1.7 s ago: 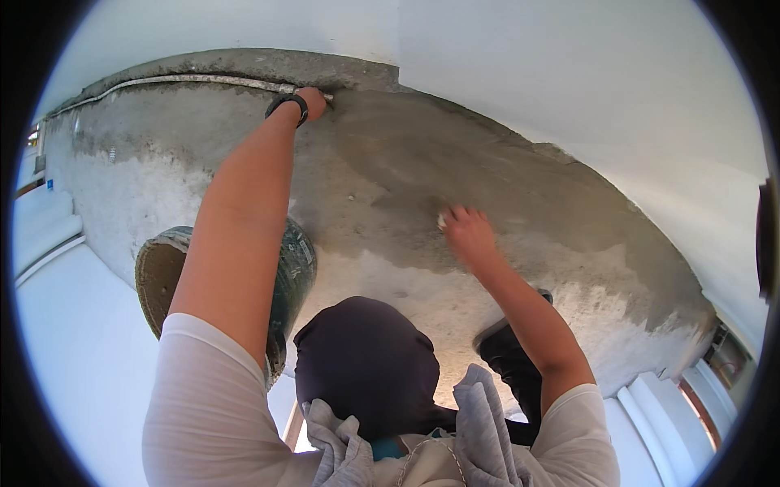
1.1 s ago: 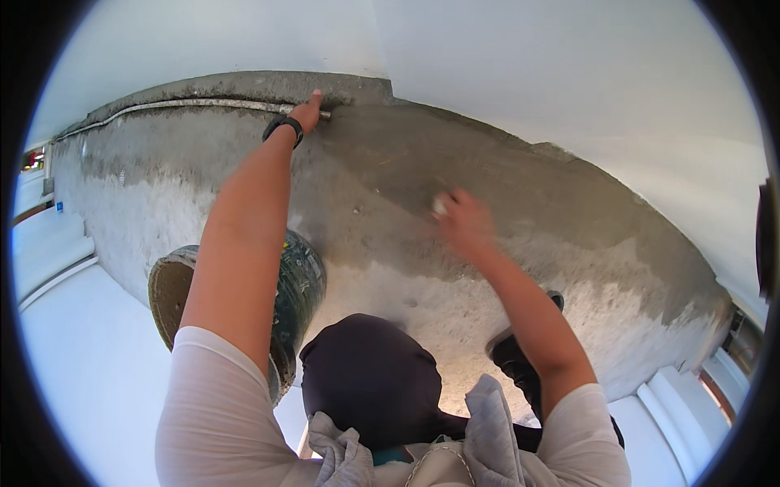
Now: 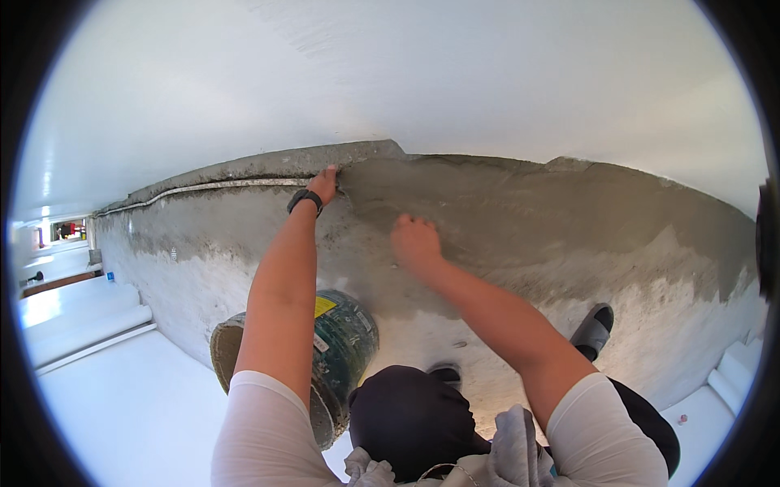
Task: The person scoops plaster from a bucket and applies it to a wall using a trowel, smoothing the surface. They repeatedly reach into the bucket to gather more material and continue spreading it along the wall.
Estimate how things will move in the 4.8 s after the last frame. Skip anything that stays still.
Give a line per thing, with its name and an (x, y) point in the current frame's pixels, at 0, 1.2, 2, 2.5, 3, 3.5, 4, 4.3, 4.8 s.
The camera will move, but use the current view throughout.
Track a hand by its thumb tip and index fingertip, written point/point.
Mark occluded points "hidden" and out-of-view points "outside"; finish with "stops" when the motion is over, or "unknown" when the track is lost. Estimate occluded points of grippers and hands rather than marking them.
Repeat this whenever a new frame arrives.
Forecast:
metal trowel with pale handle: (395, 219) (516, 246) (523, 194) (528, 209) (621, 222) (686, 231) (616, 246) (667, 222) (673, 227)
green bucket with yellow label: (310, 359) (310, 359) (279, 381) (249, 358) (198, 334) (206, 349) (244, 364) stops
left hand: (332, 164)/(329, 171) (352, 172)/(342, 171) (265, 427)/(307, 409) (199, 378)/(240, 357) (164, 375)/(182, 364) (222, 377)/(232, 367) (118, 260)/(127, 250) (217, 260)/(209, 241) (221, 276)/(210, 267)
right hand: (407, 245)/(404, 231) (518, 278)/(530, 258) (529, 205)/(547, 217) (540, 223)/(561, 243) (642, 230)/(670, 256) (688, 248)/(692, 268) (614, 266)/(619, 273) (655, 241)/(660, 248) (669, 239)/(669, 251)

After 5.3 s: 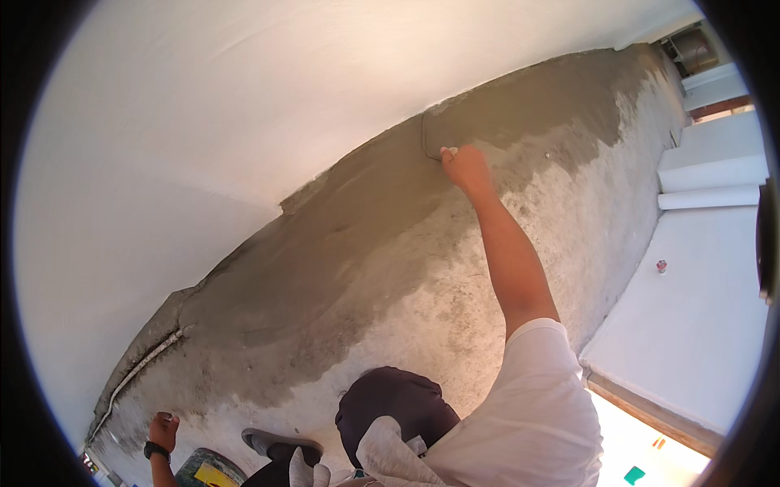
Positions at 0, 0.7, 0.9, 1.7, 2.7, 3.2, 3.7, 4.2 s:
metal trowel with pale handle: (440, 141) (493, 129) (489, 117) (416, 184) (336, 209) (399, 183) (419, 158) (470, 142)
left hand: (175, 419)/(167, 418) (168, 424)/(168, 428) (178, 428)/(178, 432) (149, 398)/(151, 403) (210, 428)/(204, 426) (213, 431)/(208, 429) (216, 431)/(211, 429) (227, 430)/(225, 430)
right hand: (445, 151)/(457, 161) (498, 128)/(510, 138) (495, 122)/(509, 136) (432, 197)/(451, 198) (345, 221)/(364, 220) (400, 199)/(414, 208) (432, 171)/(451, 172) (472, 149)/(488, 149)

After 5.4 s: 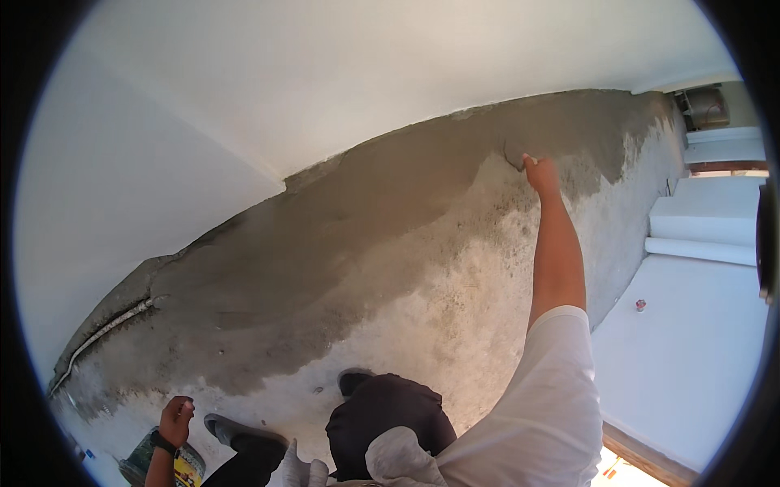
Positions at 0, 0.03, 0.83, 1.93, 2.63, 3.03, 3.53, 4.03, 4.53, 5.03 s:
metal trowel with pale handle: (517, 156) (523, 159) (407, 212) (292, 226) (256, 235) (236, 252) (197, 273) (193, 290) (403, 219) (323, 248)
left hand: (189, 406)/(190, 405) (189, 406)/(191, 406) (162, 353)/(153, 349) (165, 338)/(156, 331) (187, 383)/(185, 374) (196, 389)/(194, 381) (198, 385)/(201, 377) (179, 382)/(187, 374) (175, 374)/(183, 365) (187, 377)/(191, 365)
right hand: (523, 156)/(534, 170) (528, 161)/(538, 175) (414, 231)/(433, 240) (293, 248)/(313, 235) (260, 251)/(273, 235) (237, 269)/(253, 255) (198, 294)/(212, 286) (194, 309)/(204, 301) (377, 245)/(398, 249) (302, 269)/(324, 277)

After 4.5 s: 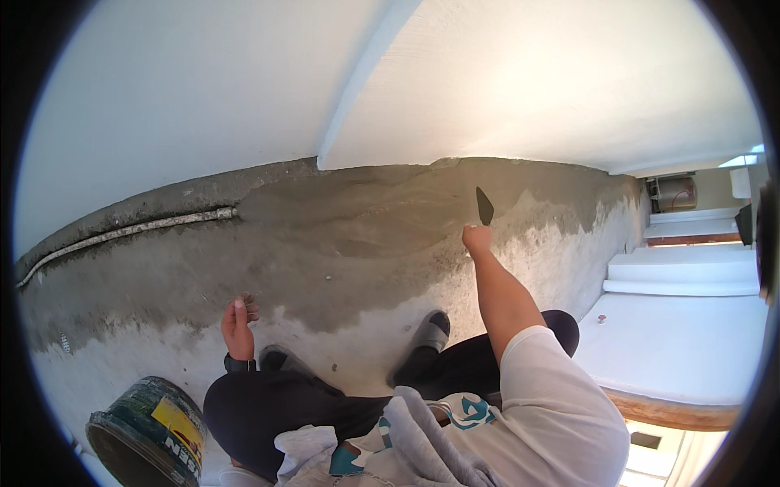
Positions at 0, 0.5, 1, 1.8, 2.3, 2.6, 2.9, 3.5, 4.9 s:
metal trowel with pale handle: (484, 212) (434, 215) (326, 224) (467, 222) (306, 249) (269, 241) (386, 260) (239, 252) (301, 249)
left hand: (238, 303)/(246, 296) (265, 305)/(266, 294) (246, 308)/(251, 298) (233, 297)/(235, 288) (237, 314)/(234, 307) (225, 325)/(223, 317) (221, 317)/(219, 309) (212, 339)/(210, 331) (210, 322)/(208, 314)
right hand: (463, 225)/(471, 232) (413, 227)/(422, 239) (307, 231)/(312, 246) (449, 228)/(457, 241) (281, 259)/(293, 276) (272, 259)/(285, 265) (357, 273)/(366, 287) (208, 258)/(217, 270) (311, 266)/(308, 252)

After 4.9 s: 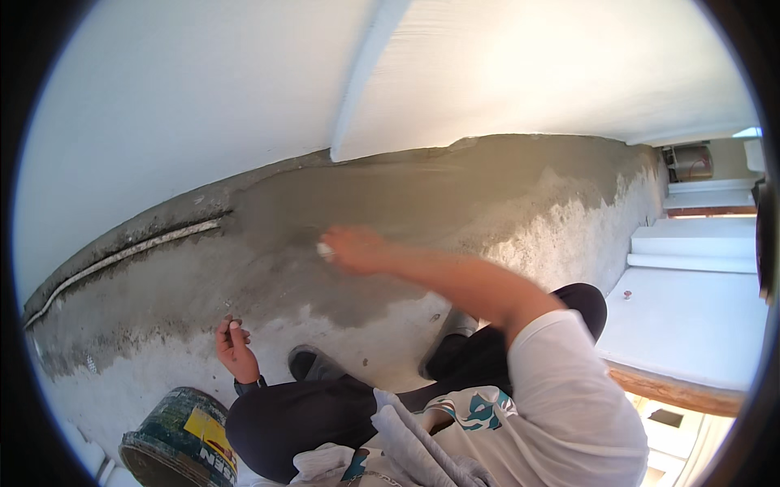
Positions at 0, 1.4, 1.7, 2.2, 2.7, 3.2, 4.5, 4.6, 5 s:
metal trowel with pale handle: (319, 241) (418, 182) (425, 168) (403, 173) (365, 179) (335, 187) (498, 176) (497, 179) (483, 164)
left hand: (232, 324)/(230, 317) (308, 290)/(279, 248) (278, 307)/(250, 266) (265, 305)/(234, 269) (257, 308)/(228, 270) (244, 310)/(216, 274) (296, 272)/(271, 232) (300, 265)/(275, 226) (316, 259)/(284, 222)
right hand: (331, 258)/(328, 243) (419, 201)/(424, 189) (427, 185)/(433, 172) (405, 189)/(410, 173) (364, 196)/(372, 179) (338, 205)/(344, 188) (500, 195)/(506, 196) (500, 194)/(508, 196) (488, 176)/(499, 180)

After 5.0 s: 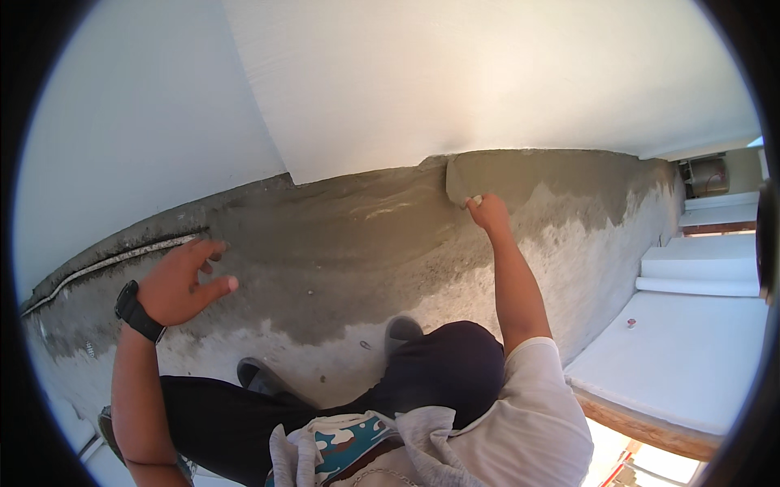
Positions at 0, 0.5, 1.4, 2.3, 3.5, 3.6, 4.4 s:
metal trowel with pale handle: (462, 187) (414, 206) (400, 217) (509, 208) (402, 216) (413, 219) (229, 262)
left hand: (234, 286)/(220, 251) (227, 302)/(216, 259) (210, 311)/(198, 268) (224, 294)/(215, 255) (187, 281)/(178, 258) (185, 268)/(178, 247) (121, 224)/(119, 216)
right hand: (466, 200)/(480, 204) (422, 222)/(439, 223) (414, 236)/(430, 226) (490, 218)/(497, 225) (379, 248)/(399, 253) (384, 246)/(403, 258) (214, 277)/(232, 286)

